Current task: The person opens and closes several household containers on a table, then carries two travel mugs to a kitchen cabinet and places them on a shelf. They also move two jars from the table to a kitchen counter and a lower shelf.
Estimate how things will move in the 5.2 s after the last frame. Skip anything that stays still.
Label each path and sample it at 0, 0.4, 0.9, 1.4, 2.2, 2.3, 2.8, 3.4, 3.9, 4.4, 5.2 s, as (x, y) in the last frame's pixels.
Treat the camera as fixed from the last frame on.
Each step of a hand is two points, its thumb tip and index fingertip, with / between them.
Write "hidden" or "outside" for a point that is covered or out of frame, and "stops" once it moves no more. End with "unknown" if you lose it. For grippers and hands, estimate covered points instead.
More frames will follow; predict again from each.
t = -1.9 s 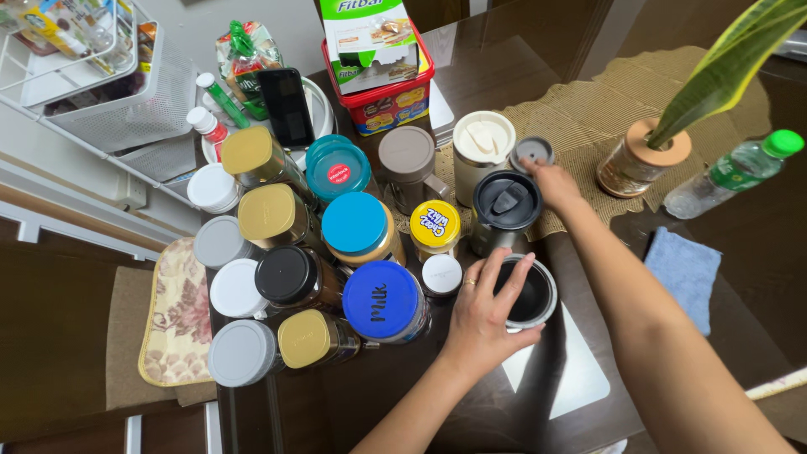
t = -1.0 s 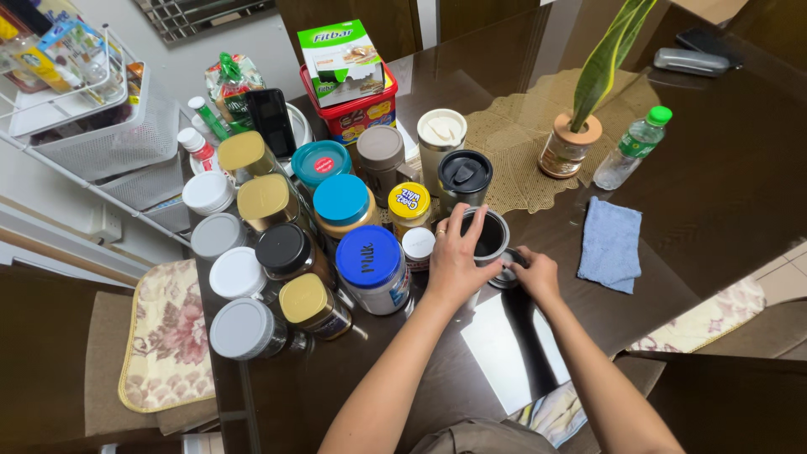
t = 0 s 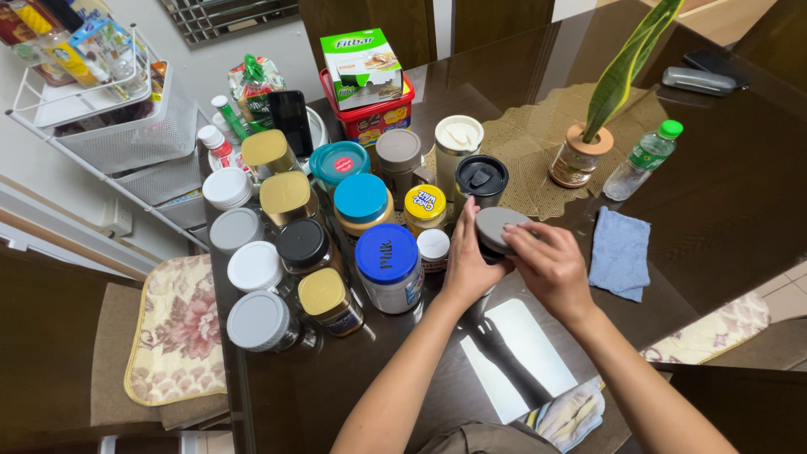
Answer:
tall gray tumbler: (492, 259) (492, 252) (495, 247) (489, 249) (493, 255) (494, 256) (493, 255) (490, 251) (489, 251) (486, 246) (480, 242)
round gray tumbler lid: (502, 228) (504, 224) (501, 225) (494, 228) (498, 234) (499, 235) (497, 234) (493, 227) (493, 224) (488, 220) (483, 216)
left hand: (515, 258)/(468, 194) (520, 259)/(466, 190) (523, 258)/(465, 183) (518, 259)/(453, 191) (516, 265)/(459, 194) (515, 266)/(461, 193) (513, 264)/(460, 191) (510, 262)/(457, 190) (509, 261)/(458, 188) (506, 254)/(454, 186) (502, 250)/(450, 182)
right hand: (513, 256)/(510, 233) (501, 260)/(495, 205) (527, 258)/(470, 207) (522, 258)/(461, 210) (528, 259)/(461, 226) (530, 260)/(461, 232) (529, 260)/(464, 230) (478, 243)/(482, 195) (484, 242)/(477, 199) (512, 252)/(455, 210) (507, 244)/(454, 205)

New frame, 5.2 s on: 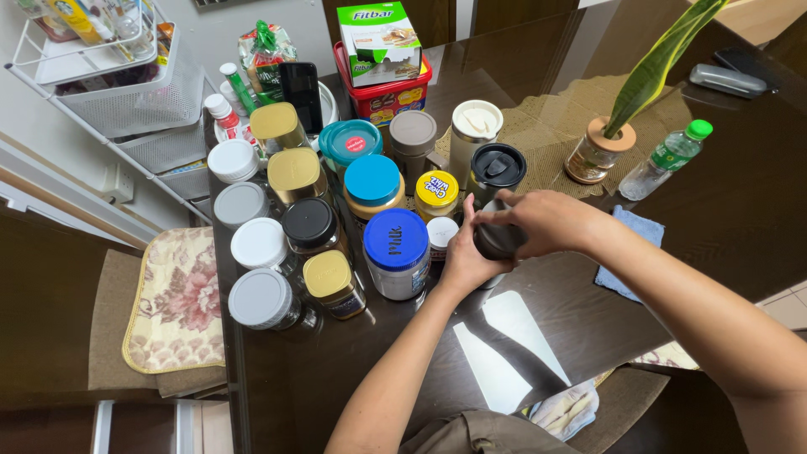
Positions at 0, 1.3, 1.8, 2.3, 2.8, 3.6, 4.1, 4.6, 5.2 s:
tall gray tumbler: (494, 255) (488, 257) (484, 277) (481, 260) (482, 268) (475, 271) (475, 270) (473, 273) (481, 275)
round gray tumbler lid: (501, 230) (494, 231) (498, 243) (491, 232) (493, 239) (486, 244) (486, 243) (488, 246) (493, 250)
left hand: (516, 264)/(468, 192) (512, 267)/(465, 192) (501, 280)/(478, 202) (510, 258)/(467, 208) (505, 284)/(482, 209) (502, 283)/(474, 217) (505, 281)/(467, 219) (501, 289)/(459, 230) (501, 298)/(453, 234)
right hand: (523, 259)/(472, 216) (506, 262)/(468, 218) (485, 273)/(470, 236) (468, 244)/(465, 225) (478, 266)/(467, 240) (470, 268)/(462, 242) (468, 272)/(458, 243) (471, 251)/(478, 224) (497, 249)/(516, 208)

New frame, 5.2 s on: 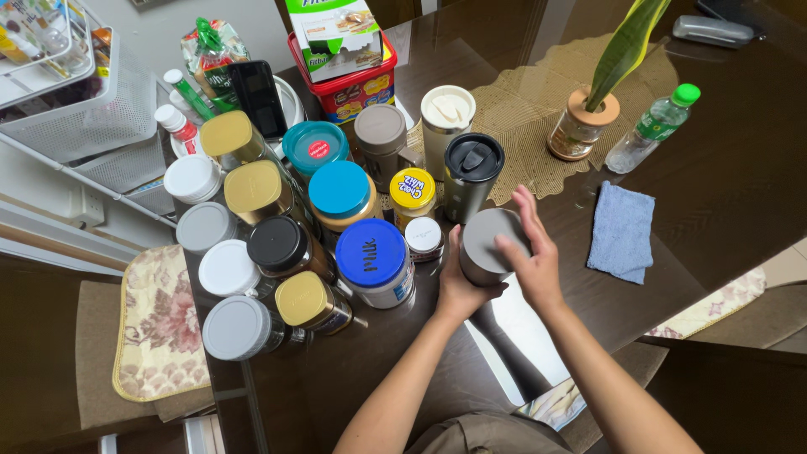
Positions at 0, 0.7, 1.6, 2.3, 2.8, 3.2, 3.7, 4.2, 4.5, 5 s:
tall gray tumbler: (484, 265) (501, 188) (505, 140) (488, 111) (416, 79) (406, 67) (422, 62) stops
round gray tumbler lid: (496, 240) (522, 155) (518, 111) (501, 77) (429, 50) (416, 47) (427, 40) stops
green travel mug with black lid: (469, 177) (469, 177) (469, 177) (469, 177) (469, 177) (469, 177) (469, 177) (470, 145) (482, 143) (473, 165)
left hand: (505, 288)/(454, 225) (509, 300)/(472, 243) (507, 295)/(490, 252) (491, 257)/(492, 200) (492, 244)/(501, 194) (500, 242)/(506, 190) (500, 245)/(501, 189) (497, 228)/(454, 171) (493, 230)/(452, 173) (497, 229)/(438, 168)
right hand: (497, 241)/(515, 197) (505, 194)/(528, 150) (513, 155)/(530, 113) (490, 125)/(489, 71) (432, 101)/(422, 52) (427, 106)/(408, 58) (418, 110)/(415, 57) (469, 187)/(486, 133) (475, 192)/(481, 128) (494, 201)/(495, 137)

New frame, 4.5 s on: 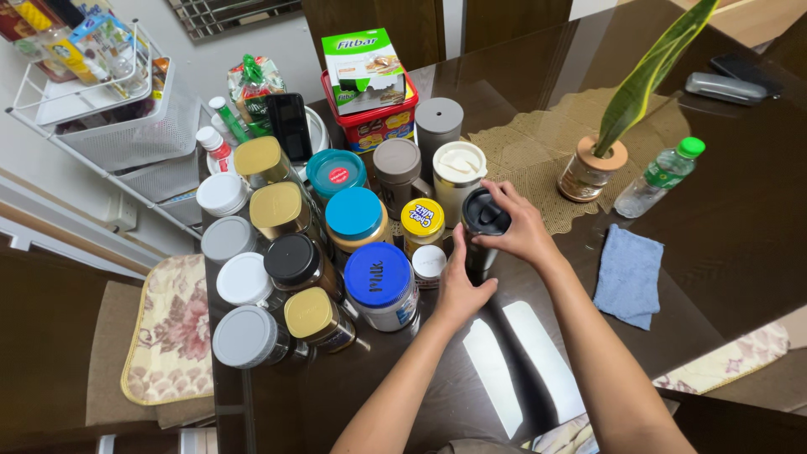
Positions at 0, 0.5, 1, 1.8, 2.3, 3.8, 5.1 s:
green travel mug with black lid: (483, 232) (477, 254) (485, 259) (466, 265) (461, 265) (455, 264) (464, 267)
cream travel mug: (456, 177) (456, 177) (461, 167) (510, 214) (513, 230) (514, 236) (493, 246)
left hand: (495, 281)/(455, 223) (499, 281)/(441, 220) (504, 296)/(449, 229) (485, 302)/(431, 237) (482, 297)/(422, 237) (472, 305)/(412, 244) (473, 317)/(428, 251)
right hand: (478, 244)/(484, 182) (495, 257)/(497, 191) (450, 192)/(456, 132) (524, 241)/(497, 199) (513, 239)/(497, 214) (527, 270)/(505, 203) (505, 286)/(495, 258)

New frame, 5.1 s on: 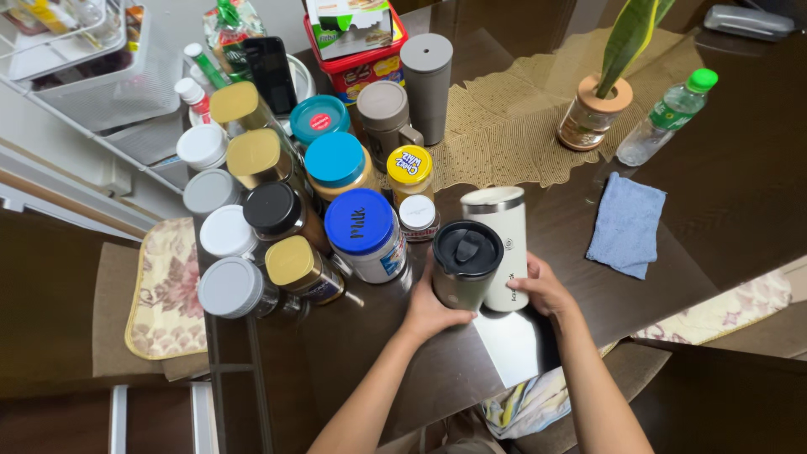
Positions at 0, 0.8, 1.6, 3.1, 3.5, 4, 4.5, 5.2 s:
green travel mug with black lid: (464, 267) (337, 344) outside hidden hidden hidden hidden hidden
cream travel mug: (501, 243) (395, 246) (207, 388) outside hidden hidden hidden hidden
left hand: (473, 316)/(432, 245) (360, 372)/(324, 317) outside unknown
right hand: (510, 284)/(503, 254) (427, 280)/(397, 234) (259, 435)/(213, 362) outside unknown

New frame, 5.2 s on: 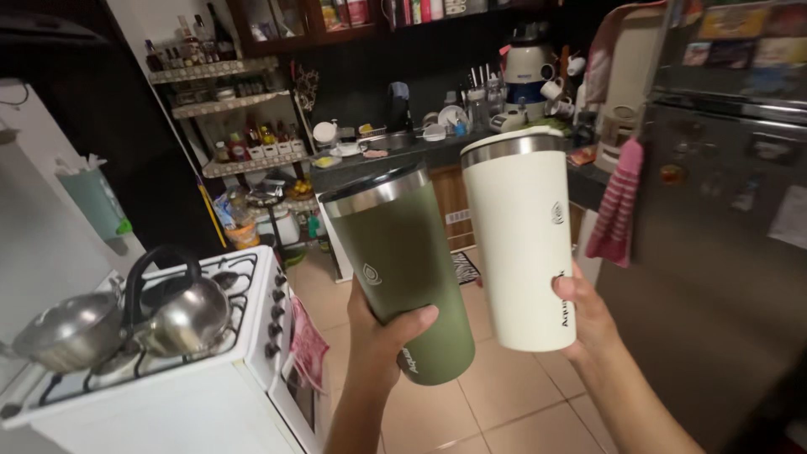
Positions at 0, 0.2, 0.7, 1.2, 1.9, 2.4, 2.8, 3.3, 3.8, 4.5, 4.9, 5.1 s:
green travel mug with black lid: (401, 274) (391, 207) (435, 137) (447, 86) (419, 50) (422, 39) (424, 30) (412, 11) outside outside outside outside
cream travel mug: (522, 240) (502, 197) (503, 123) (500, 81) (466, 45) (459, 30) (455, 16) (438, 6) outside outside outside outside
left hand: (428, 311)/(406, 259) (411, 238)/(399, 201) (447, 148)/(443, 131) (458, 93)/(450, 86) (427, 54)/(420, 52) (429, 41)/(422, 41) (432, 30)/(423, 30) (419, 13)/(410, 11) outside outside outside outside
right hand: (560, 283)/(512, 241) (528, 227)/(502, 205) (520, 136)/(497, 131) (518, 90)/(502, 89) (477, 49)/(460, 58) (469, 34)/(455, 41) (464, 18)/(450, 23) (448, 9)/(435, 15) outside outside outside outside

